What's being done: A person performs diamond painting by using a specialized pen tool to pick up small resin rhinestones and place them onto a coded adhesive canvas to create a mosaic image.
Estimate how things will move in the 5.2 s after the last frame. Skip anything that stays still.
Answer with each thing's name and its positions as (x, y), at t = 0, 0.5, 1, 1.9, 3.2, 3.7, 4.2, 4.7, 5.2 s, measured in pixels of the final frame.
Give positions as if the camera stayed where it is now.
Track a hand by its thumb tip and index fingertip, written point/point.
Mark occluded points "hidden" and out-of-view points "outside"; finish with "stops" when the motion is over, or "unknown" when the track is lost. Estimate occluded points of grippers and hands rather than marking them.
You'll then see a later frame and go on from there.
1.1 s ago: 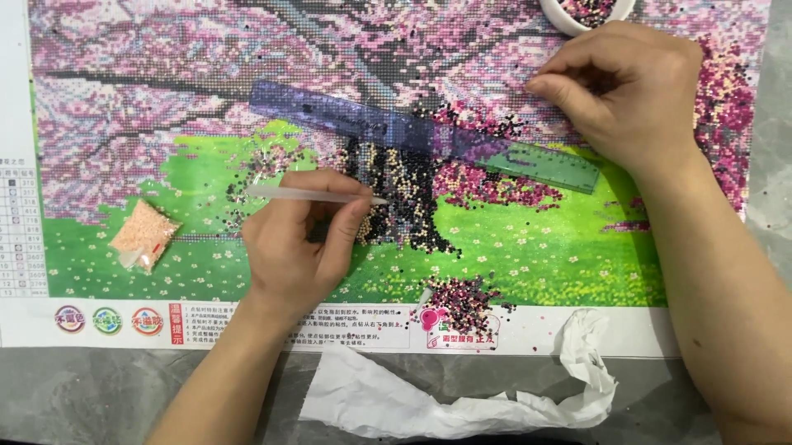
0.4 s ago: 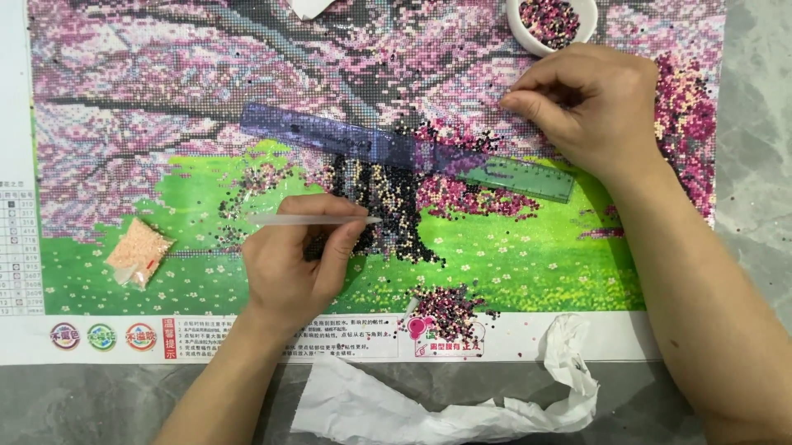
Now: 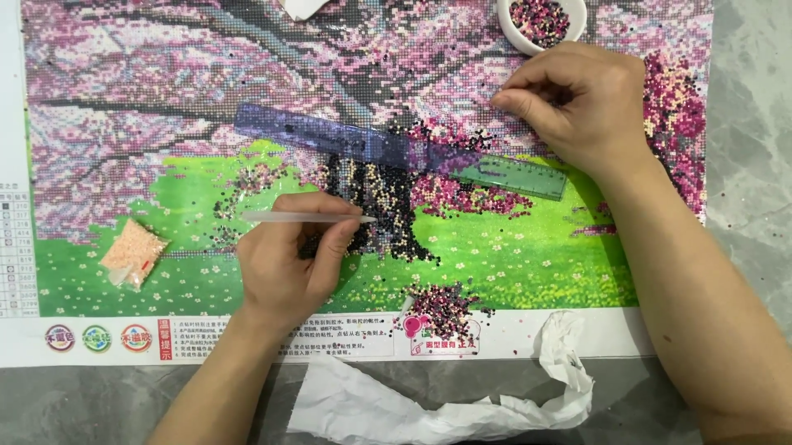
translucent white diamond painting pen: (307, 218) (309, 215) (310, 217) (421, 180) (443, 187) stops
left hand: (352, 221)/(344, 210) (353, 219)/(346, 208) (353, 220)/(345, 208) (450, 197)/(452, 181) (462, 199)/(461, 184) (462, 202)/(462, 190) (461, 200)/(459, 187) (463, 204)/(463, 195) (461, 203)/(459, 194)
right hand: (488, 93)/(506, 88) (487, 93)/(506, 88) (489, 93)/(506, 86) (488, 99)/(506, 90) (485, 92)/(507, 87) (487, 92)/(505, 86) (485, 91)/(505, 86) (492, 92)/(512, 85) (474, 258)/(496, 238)

